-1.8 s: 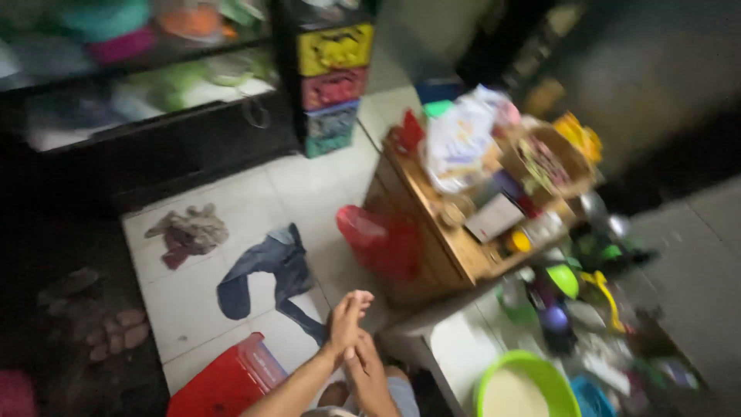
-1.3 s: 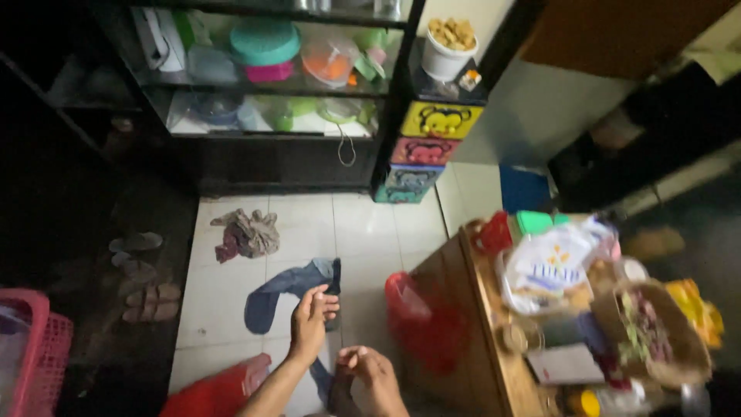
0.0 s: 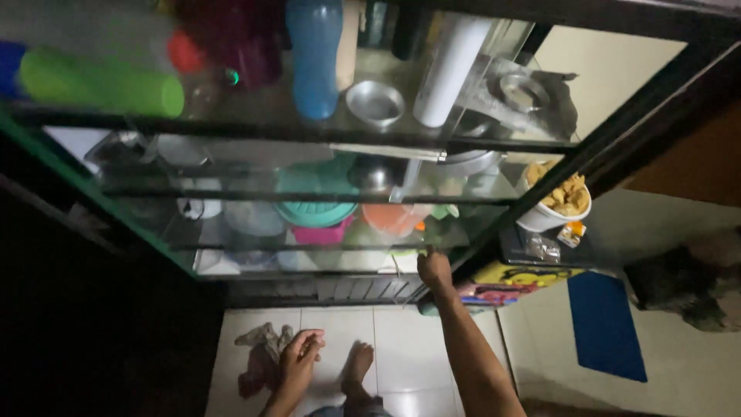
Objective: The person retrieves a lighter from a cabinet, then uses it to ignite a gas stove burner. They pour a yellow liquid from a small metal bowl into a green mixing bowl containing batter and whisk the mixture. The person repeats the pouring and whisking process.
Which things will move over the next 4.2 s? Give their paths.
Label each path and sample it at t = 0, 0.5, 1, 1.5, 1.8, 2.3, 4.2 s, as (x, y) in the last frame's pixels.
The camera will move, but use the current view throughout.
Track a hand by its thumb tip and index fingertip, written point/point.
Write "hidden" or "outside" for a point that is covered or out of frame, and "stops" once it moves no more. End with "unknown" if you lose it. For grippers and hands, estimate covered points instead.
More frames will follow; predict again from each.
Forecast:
orange long-neck gas lighter: (420, 226) (428, 242) (436, 259) (449, 411) outside outside hidden
left hand: (319, 338)/(324, 333) (360, 263)/(366, 267) (406, 269)/(411, 273) outside outside outside unknown
right hand: (421, 255)/(426, 249) (436, 211)/(437, 217) (441, 265)/(437, 262) outside outside outside unknown

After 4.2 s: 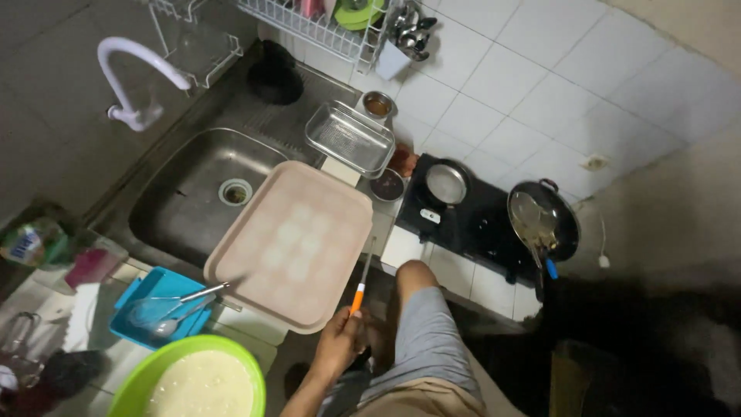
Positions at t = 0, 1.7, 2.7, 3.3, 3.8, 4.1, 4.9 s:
orange long-neck gas lighter: (359, 294) (441, 256) (436, 251) (437, 252) (438, 249) (436, 247) (424, 255)
left hand: (358, 310)/(365, 321) (447, 268)/(445, 267) (439, 254)/(444, 264) (439, 260)/(441, 266) (440, 256)/(442, 261) (439, 255)/(442, 261) (434, 269)/(432, 266)

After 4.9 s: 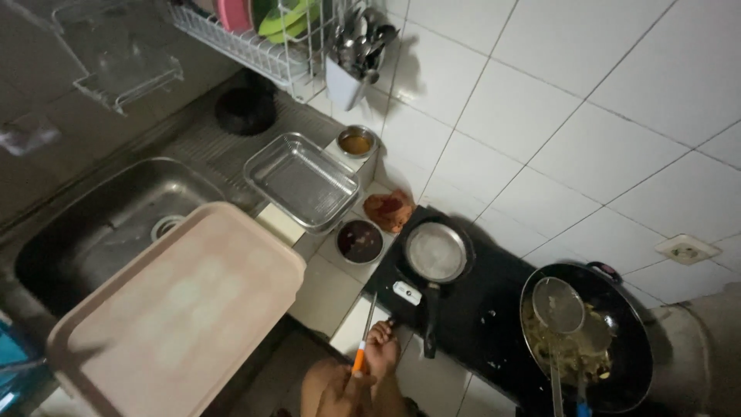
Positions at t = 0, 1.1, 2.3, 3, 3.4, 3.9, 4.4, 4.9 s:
orange long-neck gas lighter: (360, 353) (366, 349) (366, 343) (375, 346) (377, 344) (376, 343) (372, 342) (370, 346)
left hand: (367, 381)/(370, 373) (364, 366)/(374, 374) (362, 359)/(372, 374) (373, 357)/(379, 373) (373, 358)/(383, 369) (373, 359)/(380, 365) (369, 358)/(372, 367) (367, 361)/(374, 370)

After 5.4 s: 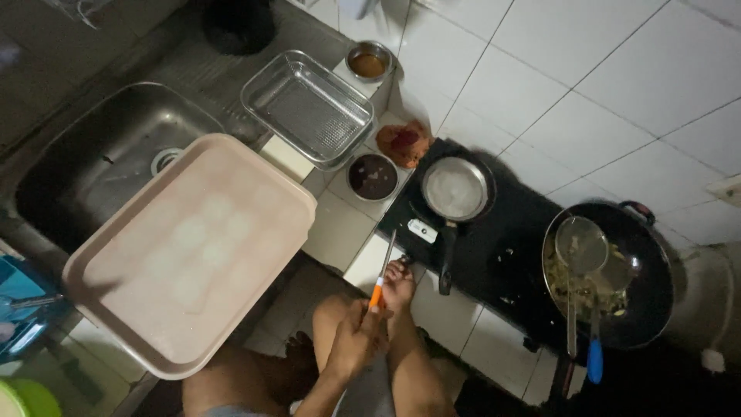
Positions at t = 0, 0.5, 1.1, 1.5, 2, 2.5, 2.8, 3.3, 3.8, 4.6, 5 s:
orange long-neck gas lighter: (377, 290) (380, 290) (382, 289) (384, 294) (375, 290) (380, 291) (384, 292) (385, 277) (412, 277) (427, 246) (422, 248)
left hand: (376, 304)/(384, 314) (378, 302)/(387, 313) (380, 304)/(384, 308) (381, 306)/(386, 311) (374, 306)/(383, 313) (379, 308)/(387, 318) (382, 308)/(387, 316) (384, 290)/(385, 295) (398, 297)/(394, 284) (301, 336)/(306, 330) (297, 340)/(304, 333)
right hand: (405, 270)/(405, 264) (396, 267)/(400, 266) (404, 262)/(406, 265) (403, 262)/(404, 265) (401, 265)/(404, 260) (404, 261)/(399, 265) (407, 265)/(396, 269) (392, 295)/(393, 284) (413, 286)/(407, 290) (415, 260)/(420, 253) (409, 268)/(420, 257)

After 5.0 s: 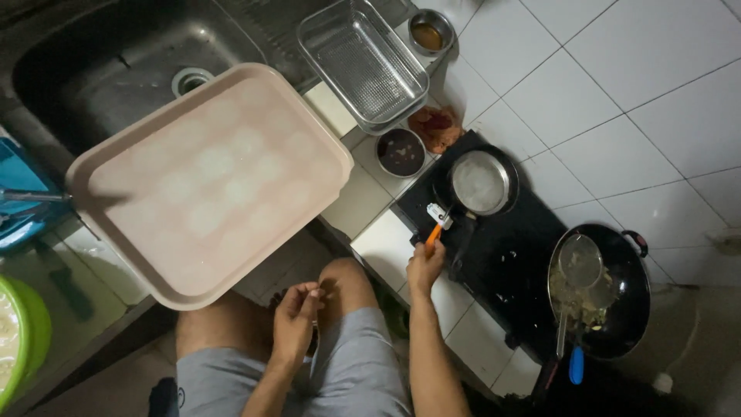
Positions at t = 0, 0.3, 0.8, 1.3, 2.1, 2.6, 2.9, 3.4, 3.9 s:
orange long-neck gas lighter: (437, 231) (406, 262) (369, 272) (362, 278) (352, 272) (343, 274) (313, 272) (212, 306) (135, 321)
left hand: (314, 292)/(319, 287) (336, 297)/(341, 294) (375, 288)/(373, 310) (374, 291)/(369, 288) (359, 291)/(356, 289) (351, 292)/(349, 296) (331, 291)/(327, 288) (232, 316)/(237, 314) (148, 331)/(143, 322)
right hand: (420, 246)/(431, 238) (394, 285)/(407, 271) (380, 301)/(378, 282) (397, 274)/(401, 264) (410, 245)/(404, 251) (397, 247)/(400, 253) (374, 278)/(370, 262) (269, 336)/(257, 314) (176, 352)/(167, 335)

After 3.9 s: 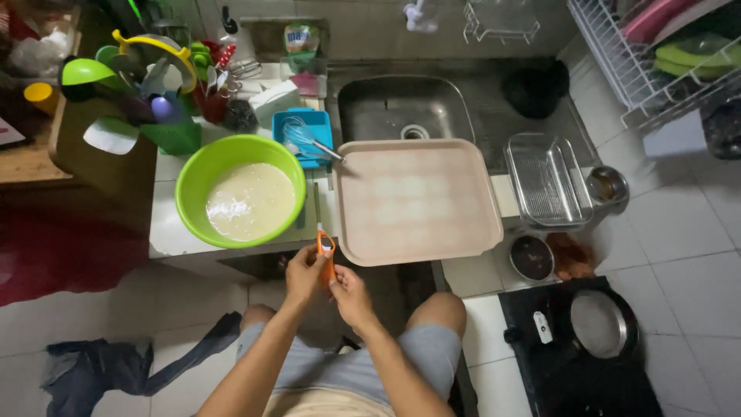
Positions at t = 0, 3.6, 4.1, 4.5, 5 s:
orange long-neck gas lighter: (323, 242) hidden hidden hidden (175, 226)
small metal bowl of yellow liquid: (606, 186) (609, 181) (625, 186) (621, 201) (504, 199)
right hand: (330, 277)/(329, 264) (612, 197)/(604, 201) (630, 207)/(620, 208) (637, 223)/(633, 225) (529, 217)/(528, 215)

